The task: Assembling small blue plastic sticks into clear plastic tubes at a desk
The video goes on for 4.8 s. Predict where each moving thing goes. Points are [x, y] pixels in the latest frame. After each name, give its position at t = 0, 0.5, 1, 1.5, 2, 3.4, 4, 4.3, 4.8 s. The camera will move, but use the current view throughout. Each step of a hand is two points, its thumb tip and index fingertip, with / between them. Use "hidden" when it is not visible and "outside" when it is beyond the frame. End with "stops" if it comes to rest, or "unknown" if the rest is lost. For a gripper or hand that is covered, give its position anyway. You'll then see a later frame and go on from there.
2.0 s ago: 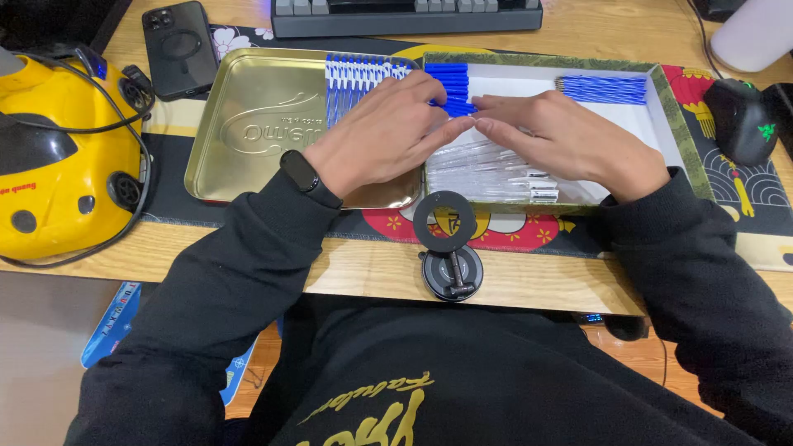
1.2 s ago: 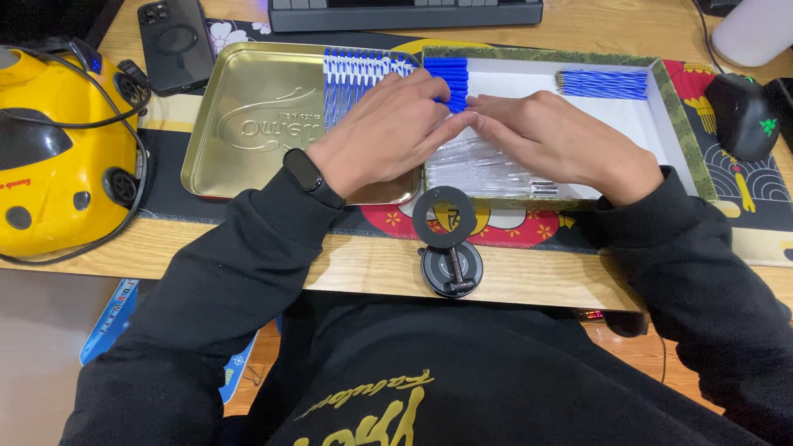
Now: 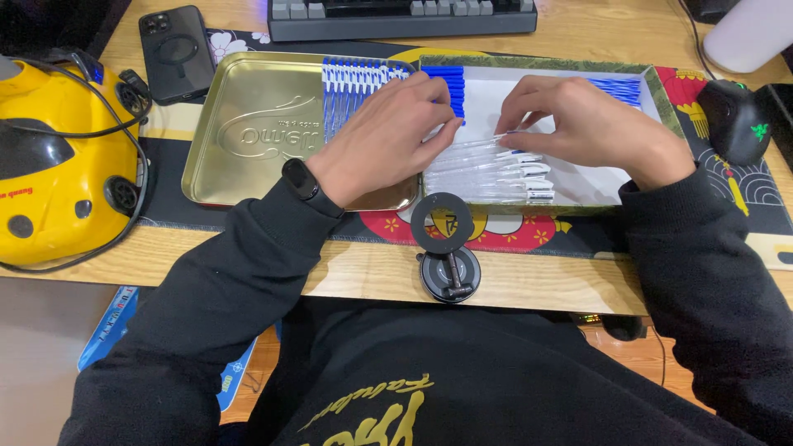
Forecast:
clear pen barrel with white clip: hidden [476, 138] [473, 135] [492, 121] [492, 122] [487, 118] [502, 85] [504, 83] [508, 90]
clear pen barrel with white clip: hidden hidden hidden [487, 129] [478, 130] [470, 129] stops
small metal spring: hidden hidden hidden hidden hidden [593, 162] [506, 91] stops
small metal spring: hidden hidden hidden hidden hidden hidden [586, 57] [606, 49] hidden
left hand: [459, 125]/[435, 137] [465, 136]/[450, 139] [468, 146]/[456, 142] [466, 133]/[460, 132] [464, 132]/[458, 130] [466, 126]/[462, 125] [468, 103]/[461, 97] [468, 103]/[461, 100] [471, 106]/[467, 101]
right hand: [501, 146]/[501, 139] [505, 133]/[505, 127] [499, 127]/[496, 127] [568, 89]/[564, 89] [658, 199]/[653, 189] [533, 96]/[526, 89] [568, 65]/[551, 54] [591, 51]/[566, 40] [541, 94]/[531, 74]

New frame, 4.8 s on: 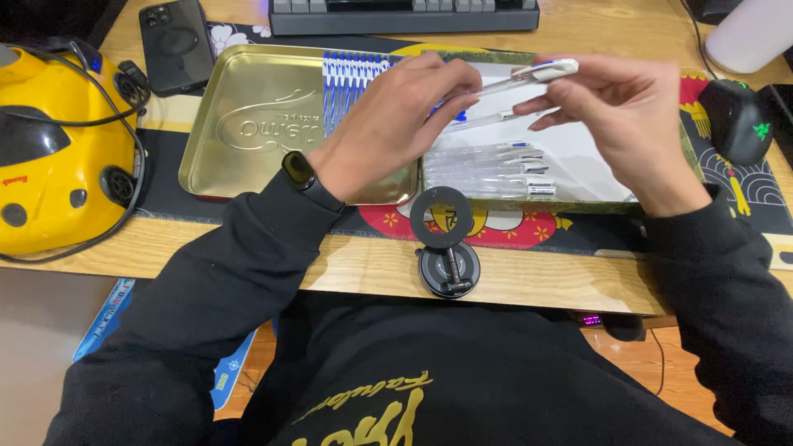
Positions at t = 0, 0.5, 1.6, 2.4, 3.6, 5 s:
clear pen barrel with white clip: [511, 82] [508, 90] [506, 98] [503, 103] [502, 108] [499, 113]
thin blue ink refill: hidden hidden hidden [593, 106] [596, 123] [578, 126]
left hand: [473, 98]/[469, 93] [473, 104]/[466, 98] [470, 110]/[463, 109] [470, 111]/[463, 110] [472, 119]/[468, 112] [471, 120]/[467, 117]
right hand: [544, 87]/[534, 67] [495, 140]/[485, 141] [566, 118]/[560, 109] [585, 117]/[574, 107] [586, 123]/[575, 121] [564, 107]/[554, 91]

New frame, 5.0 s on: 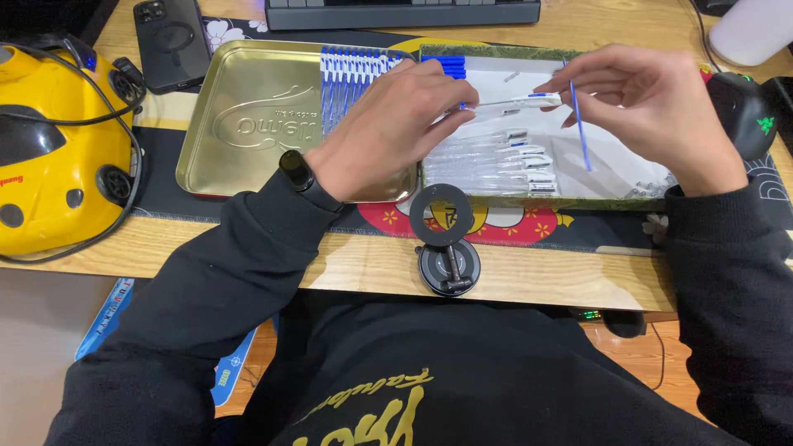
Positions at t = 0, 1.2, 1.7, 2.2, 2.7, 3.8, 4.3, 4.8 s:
clear pen barrel with white clip: [498, 108] [510, 77] [511, 82] [504, 95] [507, 100] [507, 96] [504, 70] [506, 72]
clear pen barrel with white clip: [473, 119] [473, 119] [473, 119] hidden hidden [474, 119] [477, 132] [474, 137]
thin blue ink refill: [579, 120] [662, 39] [634, 43] [504, 95] [504, 101] [502, 97] [499, 72] [500, 74]
left hand: [470, 115]/[466, 112] [472, 94]/[465, 91] [477, 106]/[471, 99] [476, 116]/[469, 104] [476, 119]/[469, 107] [472, 116]/[470, 103] [475, 93]/[462, 85] [474, 98]/[463, 87]
right hand: [564, 101]/[554, 85] [599, 44]/[576, 55] [531, 111]/[517, 94] [495, 128]/[492, 121] [478, 135]/[482, 132] [474, 121]/[484, 111] [496, 128]/[490, 129] [472, 120]/[472, 124]

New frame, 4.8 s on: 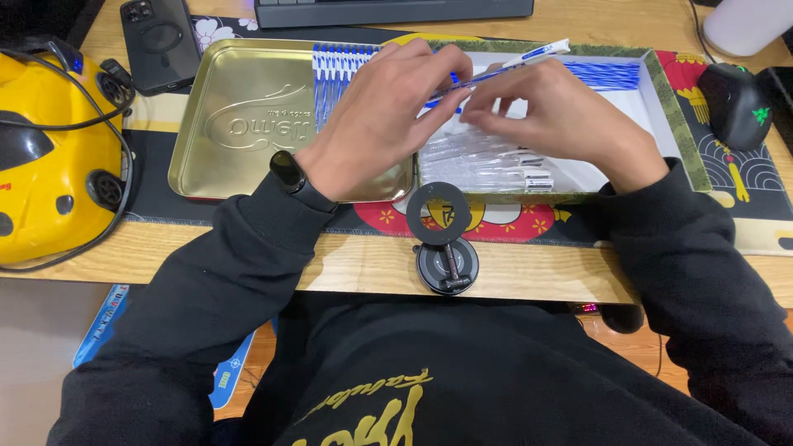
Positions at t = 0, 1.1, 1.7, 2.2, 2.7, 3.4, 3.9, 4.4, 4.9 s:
clear pen barrel with white clip: [502, 68] [498, 73] [491, 70] [478, 68] [462, 81] [432, 76] [430, 81] [423, 83] [422, 76]
thin blue ink refill: [496, 71] [493, 76] [485, 72] [474, 69] [459, 82] hidden hidden hidden hidden
blue plastic pen plunger: hidden hidden [476, 59] [492, 41] [505, 41] [524, 41] [520, 46] [514, 51] [497, 62]
left hand: [470, 95]/[459, 85] [465, 97]/[459, 85] [463, 92]/[453, 82] [451, 88]/[445, 83] [462, 95]/[458, 81] [459, 70]/[481, 38] [456, 73]/[491, 42] [461, 72]/[486, 51] [471, 69]/[460, 65]
right hand: [469, 117]/[468, 122] [461, 116]/[466, 107] [488, 88]/[463, 80] [520, 74]/[483, 61] [483, 78]/[464, 75] [504, 53]/[510, 44] [500, 62]/[503, 46] [494, 65]/[497, 57] [499, 65]/[493, 71]

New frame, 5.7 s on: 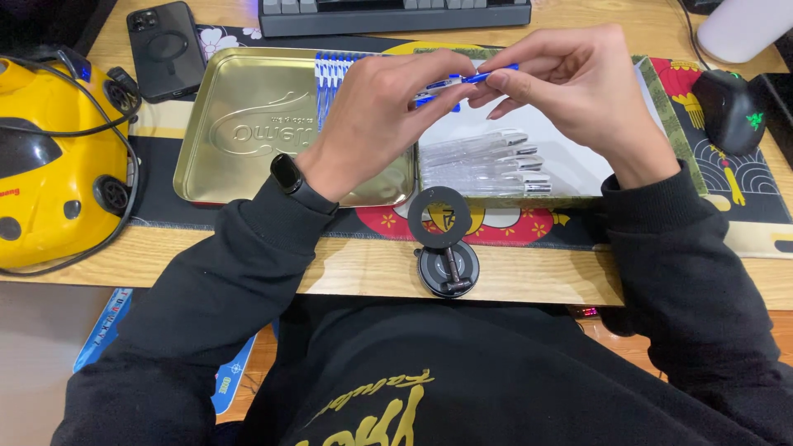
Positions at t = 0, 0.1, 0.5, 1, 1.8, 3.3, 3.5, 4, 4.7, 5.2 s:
clear pen barrel with white clip: [424, 90] [424, 90] [420, 89] [419, 94] [432, 71] [269, 61] [286, 78] [299, 88] [302, 93] [305, 97]
blue plastic pen plunger: [488, 76] [489, 75] [477, 75] [471, 86] [487, 63] [293, 27] hidden hidden hidden hidden
left hand: [473, 89]/[470, 74] [469, 86]/[469, 74] [466, 84]/[464, 74] [474, 94]/[465, 83] [463, 72]/[446, 75] [278, 42]/[256, 84] [280, 75]/[274, 103] [302, 77]/[288, 95] [314, 72]/[296, 110] [319, 68]/[294, 101]
right hand: [488, 77]/[481, 73] [488, 76]/[480, 79] [500, 68]/[493, 96] [485, 83]/[470, 101] [500, 60]/[473, 89] [489, 107]/[484, 126] [484, 109]/[485, 124] [478, 131]/[476, 132] [501, 108]/[503, 120] [510, 116]/[510, 120]

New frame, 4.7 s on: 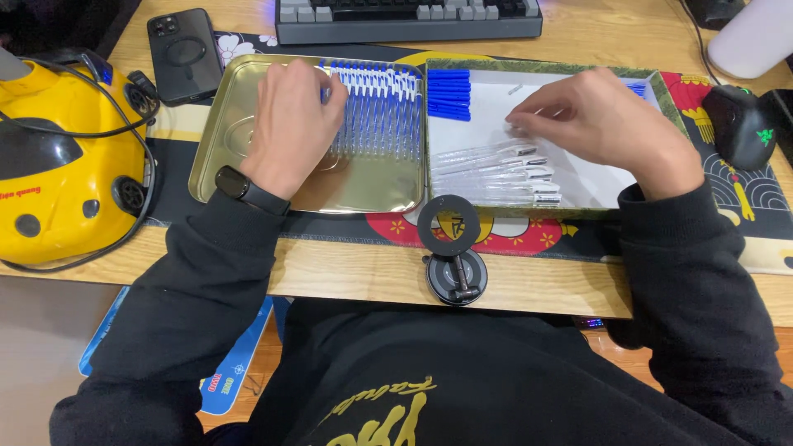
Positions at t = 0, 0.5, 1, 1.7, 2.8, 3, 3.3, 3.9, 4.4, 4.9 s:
clear pen barrel with white clip: [481, 145] [480, 147] [485, 141] [476, 94] [461, 111] [462, 111] [460, 111] [460, 112] [465, 102] [464, 99]
small metal spring: hidden hidden hidden hidden hidden hidden [644, 183] [604, 139] [521, 86] [524, 74]
left hand: [330, 81]/[312, 118] [335, 78]/[311, 109] [331, 58]/[337, 31] [438, 123]/[442, 90] [432, 131]/[440, 111] [433, 130]/[440, 111] [431, 130]/[439, 109] [431, 133]/[435, 117] [431, 129]/[442, 108] [428, 129]/[446, 102]
right hand: [514, 120]/[514, 132] [522, 128]/[521, 132] [532, 134]/[520, 116] [533, 72]/[529, 72] [651, 206]/[647, 212] [653, 207]/[647, 212] [658, 189]/[641, 186] [604, 139]/[602, 134] [518, 88]/[523, 91] [525, 78]/[530, 79]

